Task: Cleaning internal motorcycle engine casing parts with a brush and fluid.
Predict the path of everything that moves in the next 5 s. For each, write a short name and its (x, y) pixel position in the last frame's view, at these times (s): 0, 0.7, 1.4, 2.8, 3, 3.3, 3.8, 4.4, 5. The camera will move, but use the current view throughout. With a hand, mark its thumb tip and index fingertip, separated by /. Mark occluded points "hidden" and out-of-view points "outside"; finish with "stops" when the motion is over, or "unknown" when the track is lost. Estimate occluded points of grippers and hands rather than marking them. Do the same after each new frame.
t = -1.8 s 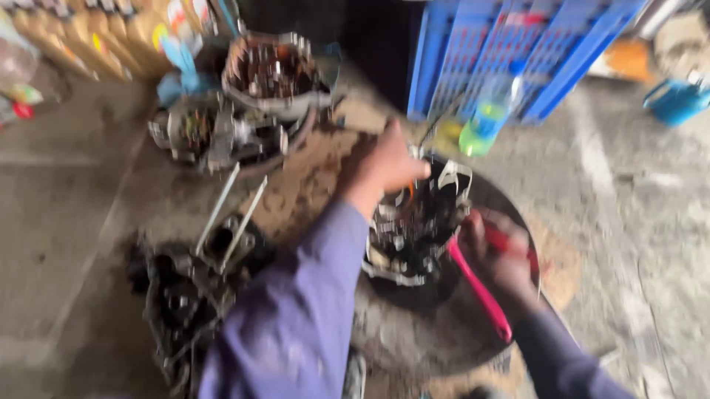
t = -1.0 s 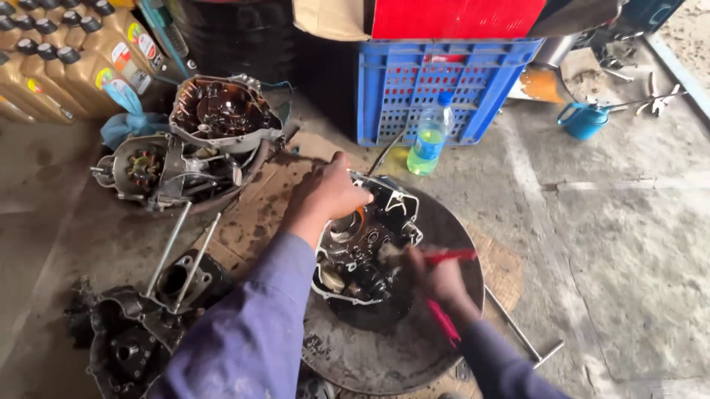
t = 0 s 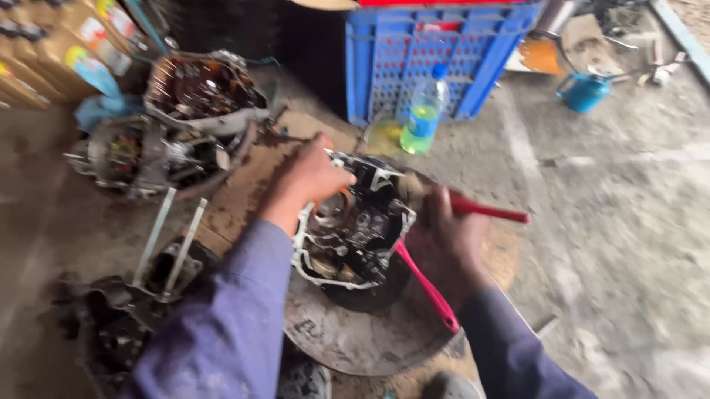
oily engine crankcase half with orange bearing bore: (353, 224) (358, 229) (354, 228) (347, 242) (347, 242) (339, 248) (338, 250) stops
red-handled round paintbrush: (464, 206) (400, 316) (416, 299) (399, 320) (404, 314) (408, 312) (437, 307) (412, 346) (412, 346)
pink long-handled scrub brush: (427, 285) (427, 285) (427, 285) (427, 285) (427, 285) (427, 285) (427, 285) (427, 285) (430, 250)
left hand: (347, 180)/(326, 145) (365, 177)/(317, 146) (349, 183)/(302, 151) (288, 221)/(254, 201) (298, 188)/(261, 166) (310, 234)/(306, 202) (345, 241)/(348, 196) (345, 225)/(340, 203) (345, 224)/(338, 198)
right hand: (438, 187)/(431, 193) (375, 298)/(379, 296) (390, 295)/(396, 280) (389, 298)/(396, 294) (388, 299)/(394, 291) (388, 315)/(403, 319) (412, 329)/(393, 310) (413, 284)/(431, 271) (455, 265)/(435, 241)

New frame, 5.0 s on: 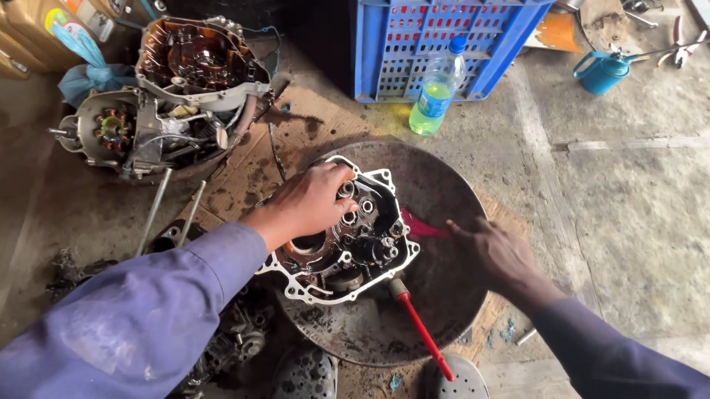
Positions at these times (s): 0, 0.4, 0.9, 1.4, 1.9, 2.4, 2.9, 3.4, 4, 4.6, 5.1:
oily engine crankcase half with orange bearing bore: (342, 233) (341, 231) (342, 231) (340, 231) (342, 229) (349, 231) (351, 241) stops
pink long-handled scrub brush: (449, 233) (452, 253) (475, 266) (400, 204) (397, 230) (367, 262) (416, 236) (399, 242) (363, 276) (342, 233) (362, 236)
left hand: (356, 203)/(348, 175) (357, 202)/(341, 178) (356, 203)/(349, 175) (354, 197)/(346, 187) (347, 192)/(348, 184) (360, 199)/(349, 191) (368, 197)/(363, 189) (368, 195)/(358, 185) (364, 198)/(355, 184) (369, 194)/(359, 188) (367, 192)/(355, 188)
right hand: (469, 248)/(448, 221) (469, 270)/(443, 237) (457, 278)/(477, 282) (386, 210)/(379, 198) (392, 231)/(387, 223) (349, 245)/(343, 239) (429, 242)/(422, 230) (407, 246)/(388, 225) (436, 290)/(416, 261) (387, 244)/(358, 208) (401, 243)/(368, 214)

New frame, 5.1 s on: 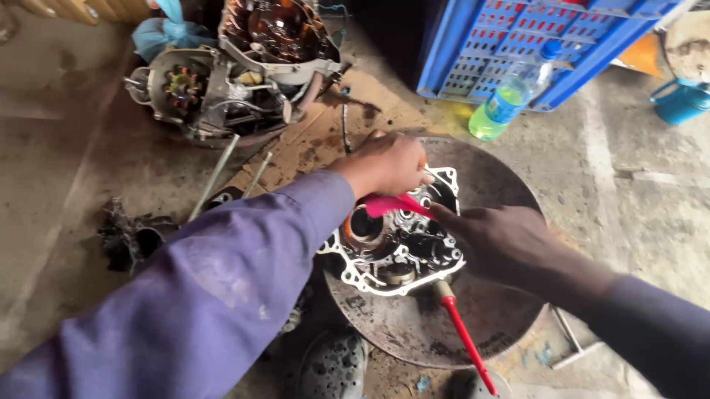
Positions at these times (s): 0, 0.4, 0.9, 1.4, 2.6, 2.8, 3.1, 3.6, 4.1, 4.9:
pink long-handled scrub brush: (446, 219) (463, 209) (437, 209) (467, 190) (503, 259) (506, 264) (555, 229) (462, 205) (466, 202) (445, 199)
right hand: (461, 236)/(428, 202) (482, 225)/(469, 205) (463, 231)/(444, 203) (477, 207)/(465, 189) (502, 260)/(495, 265) (508, 266)/(506, 273) (548, 235)/(554, 244) (478, 216)/(447, 196) (471, 217)/(457, 195) (458, 222)/(444, 188)

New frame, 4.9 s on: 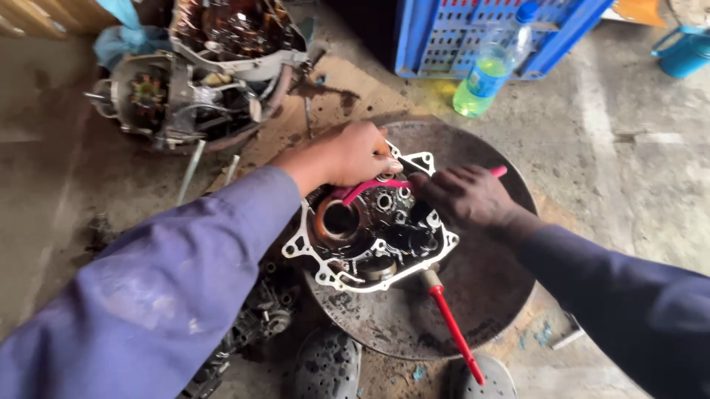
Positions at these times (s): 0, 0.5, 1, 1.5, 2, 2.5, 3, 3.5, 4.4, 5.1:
oily engine crankcase half with orange bearing bore: (373, 219) (373, 222) (368, 215) (370, 215) (362, 218) (359, 214) (364, 215) (365, 215) (364, 209) (361, 210)
pink long-handled scrub brush: (419, 184) (443, 187) (418, 177) (416, 184) (420, 188) (425, 188) (427, 187) (513, 193) (470, 228) (531, 194)
left hand: (398, 169)/(386, 158) (393, 170)/(384, 163) (391, 170)/(390, 161) (395, 165)/(375, 162) (388, 169)/(374, 165) (383, 166)/(376, 157) (384, 166)/(378, 158) (389, 169)/(371, 161) (363, 188)/(352, 118) (323, 171)/(331, 137)
right hand: (436, 206)/(417, 172) (446, 200)/(437, 180) (425, 196)/(416, 177) (419, 200)/(413, 183) (430, 201)/(422, 192) (432, 204)/(427, 191) (426, 201)/(429, 192) (507, 198)/(510, 212) (468, 226)/(464, 233) (521, 203)/(510, 191)

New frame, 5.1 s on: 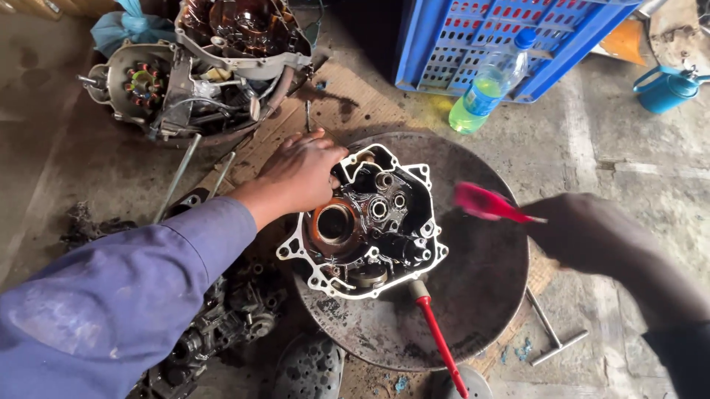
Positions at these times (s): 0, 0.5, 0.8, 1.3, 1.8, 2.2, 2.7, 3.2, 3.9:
pink long-handled scrub brush: (532, 219) (475, 201) (478, 201) (477, 201) (482, 205) (487, 212) (546, 229) (531, 289) (506, 293)
left hand: (332, 182)/(342, 151) (315, 172)/(345, 156) (315, 173)/(346, 157) (313, 171)/(344, 157) (326, 184)/(345, 161) (316, 182)/(341, 161) (327, 184)/(342, 164) (318, 162)/(277, 136) (312, 215)/(284, 226)
right hand: (523, 227)/(512, 215) (466, 228)/(451, 182) (460, 214)/(442, 174) (462, 222)/(449, 184) (465, 223)/(456, 198) (474, 214)/(451, 176) (533, 234)/(535, 247) (521, 295)/(514, 266) (500, 304)/(487, 281)

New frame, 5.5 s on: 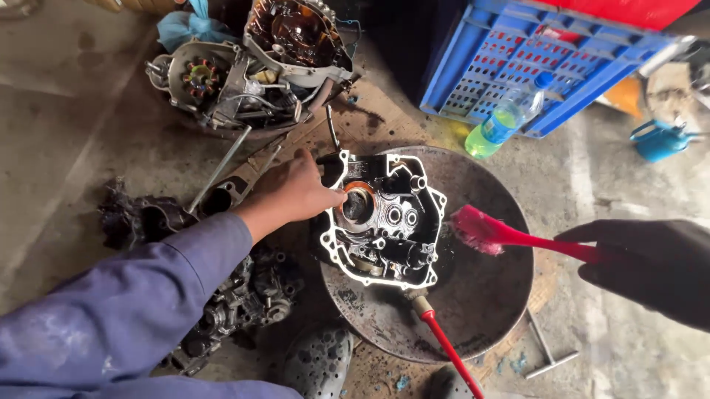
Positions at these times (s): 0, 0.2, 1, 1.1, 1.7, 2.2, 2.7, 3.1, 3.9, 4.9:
oily engine crankcase half with orange bearing bore: (382, 222) (385, 225) (393, 216) (404, 227) (398, 224) (399, 223) (395, 223) stops
pink long-handled scrub brush: hidden hidden (486, 237) (512, 269) (488, 280) (490, 306) (474, 274) (475, 263) (506, 280) (488, 253)
left hand: (347, 200)/(307, 157) (352, 200)/(301, 154) (359, 195)/(334, 194) (362, 198)/(335, 197) (441, 286)/(428, 241) (434, 278)/(430, 247) (430, 275)/(433, 242) (431, 273)/(435, 243) (430, 285)/(433, 246) (429, 280)/(418, 239)

